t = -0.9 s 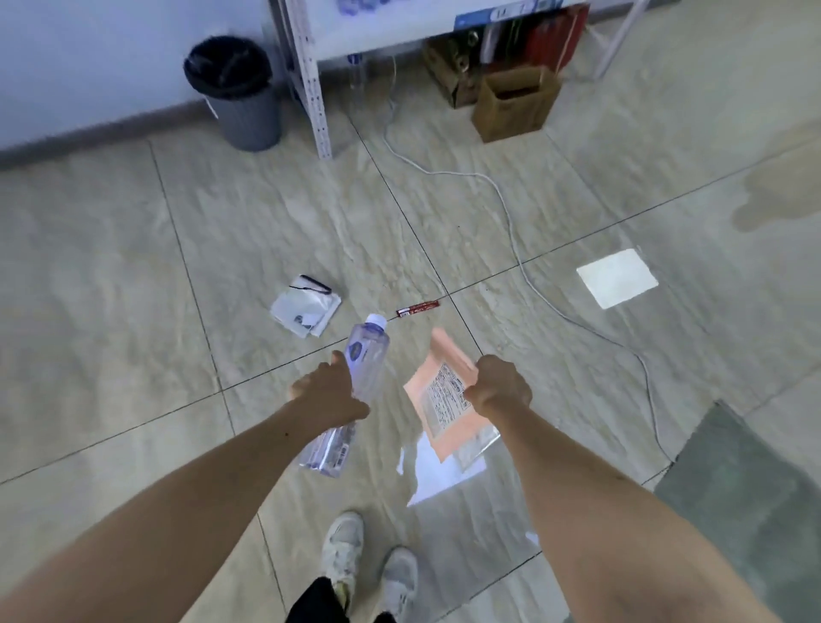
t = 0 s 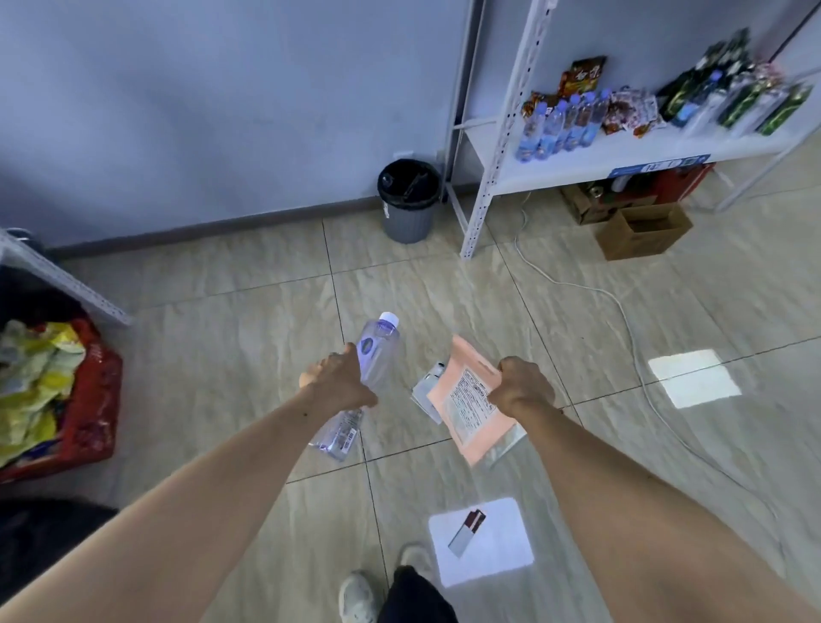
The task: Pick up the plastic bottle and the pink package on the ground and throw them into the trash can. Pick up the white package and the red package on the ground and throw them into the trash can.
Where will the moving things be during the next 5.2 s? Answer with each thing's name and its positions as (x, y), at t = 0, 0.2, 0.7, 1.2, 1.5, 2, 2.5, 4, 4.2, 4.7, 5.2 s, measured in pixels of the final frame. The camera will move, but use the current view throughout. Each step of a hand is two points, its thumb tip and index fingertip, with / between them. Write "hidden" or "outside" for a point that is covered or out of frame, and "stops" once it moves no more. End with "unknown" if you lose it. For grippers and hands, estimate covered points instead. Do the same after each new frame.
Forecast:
clear plastic bottle: (358, 387) (352, 327) (330, 211) (361, 152) (379, 167) (399, 186) (406, 182) stops
pink package: (472, 402) (456, 351) (422, 226) (418, 169) (425, 170) (425, 193) (424, 186) stops
left hand: (377, 401)/(351, 358) (368, 330)/(347, 296) (342, 190)/(327, 172) (370, 127)/(361, 115) (388, 140)/(387, 136) (409, 162)/(399, 157) (406, 132)/(402, 129) (426, 298)/(439, 294) (446, 324)/(459, 321) (471, 403)/(478, 397) (478, 432)/(488, 425)
right hand: (502, 393)/(498, 379) (482, 337)/(479, 324) (437, 195)/(439, 191) (428, 142)/(428, 138) (433, 144)/(435, 144) (420, 163)/(433, 168) (427, 156)/(431, 163) (407, 359)/(414, 367) (436, 392)/(442, 400) (461, 469)/(469, 474) (459, 495)/(477, 514)

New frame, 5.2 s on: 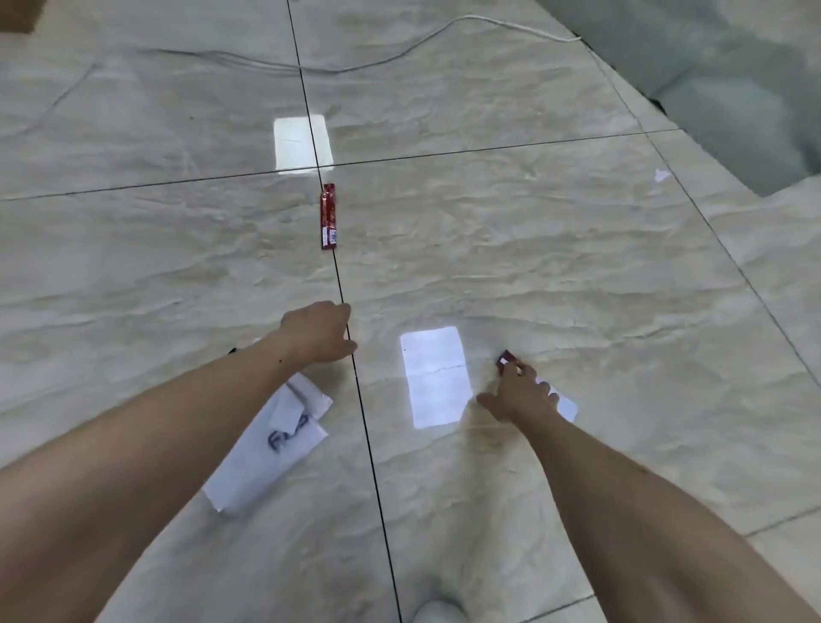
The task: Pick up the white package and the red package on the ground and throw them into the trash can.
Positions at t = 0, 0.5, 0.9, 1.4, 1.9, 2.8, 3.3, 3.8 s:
white plastic package: (263, 434) (261, 430) (264, 434) (248, 378) (235, 379) hidden hidden hidden
dark red and white packet: (536, 387) (343, 293) (303, 281) (271, 238) (258, 238) hidden hidden hidden
left hand: (355, 339)/(342, 316) (292, 375)/(282, 334) (253, 395)/(247, 347) (225, 340)/(207, 309) (200, 336)/(186, 319) unknown
right hand: (479, 397)/(507, 364) (380, 308)/(379, 287) (351, 303)/(354, 289) (305, 231)/(321, 227) (316, 241)/(329, 244) unknown

